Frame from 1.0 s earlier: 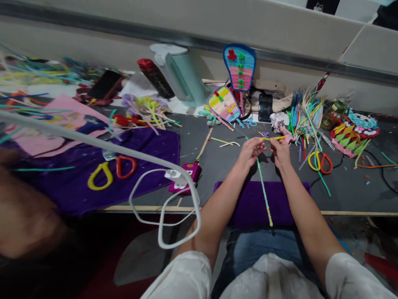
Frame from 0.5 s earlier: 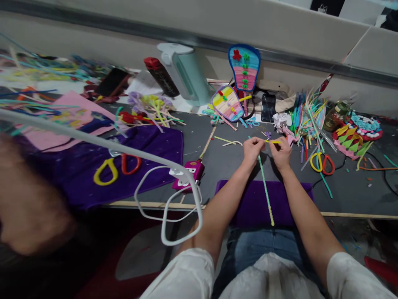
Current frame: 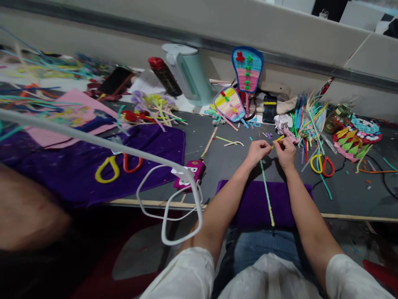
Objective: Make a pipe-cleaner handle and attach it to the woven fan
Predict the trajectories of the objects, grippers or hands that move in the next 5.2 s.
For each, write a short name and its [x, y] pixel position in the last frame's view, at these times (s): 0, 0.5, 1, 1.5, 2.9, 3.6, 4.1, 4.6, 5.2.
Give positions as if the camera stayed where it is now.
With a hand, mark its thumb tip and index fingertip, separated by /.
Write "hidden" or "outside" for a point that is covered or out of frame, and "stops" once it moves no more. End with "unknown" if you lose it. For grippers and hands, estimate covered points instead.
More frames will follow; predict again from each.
yellow pipe cleaner with thin wire: [277, 140] [273, 137] [272, 136] [270, 136] [278, 142] [273, 140] [272, 138] [273, 139] [277, 140]

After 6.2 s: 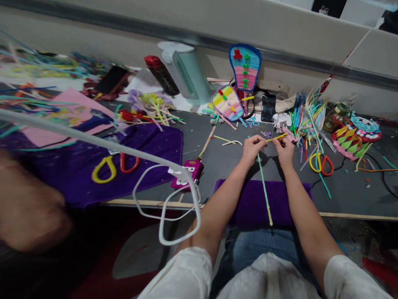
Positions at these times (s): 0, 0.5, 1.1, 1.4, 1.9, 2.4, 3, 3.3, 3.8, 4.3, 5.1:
left hand: [267, 142]/[266, 145] [268, 143]/[268, 143] [271, 144]/[269, 147] [268, 144]/[267, 145] [270, 149]/[269, 150] [274, 151]/[271, 151] [265, 142]/[263, 144] [267, 146]/[267, 148] [269, 144]/[266, 147] [271, 146]/[269, 148] [271, 149]/[270, 148]

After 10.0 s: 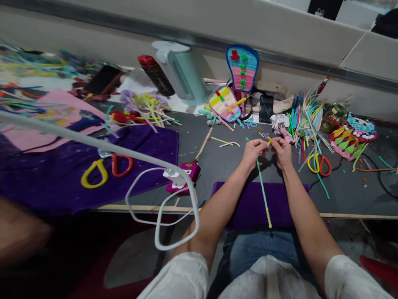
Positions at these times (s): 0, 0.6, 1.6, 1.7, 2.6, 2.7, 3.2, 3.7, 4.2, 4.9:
left hand: [269, 144]/[267, 147] [268, 145]/[267, 150] [268, 145]/[267, 142] [266, 144]/[266, 135] [265, 143]/[263, 140] [265, 144]/[263, 141] [259, 137]/[259, 136] [257, 136]/[257, 135] [237, 128]/[236, 130] [238, 129]/[237, 133]

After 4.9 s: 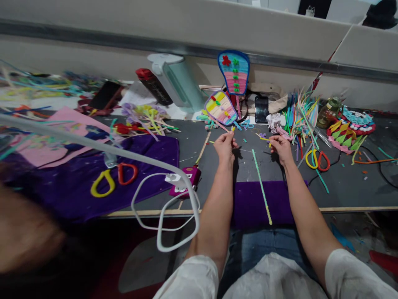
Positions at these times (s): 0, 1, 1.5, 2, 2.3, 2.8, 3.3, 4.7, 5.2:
left hand: [233, 131]/[233, 134] [262, 141]/[261, 142] [264, 143]/[263, 145] stops

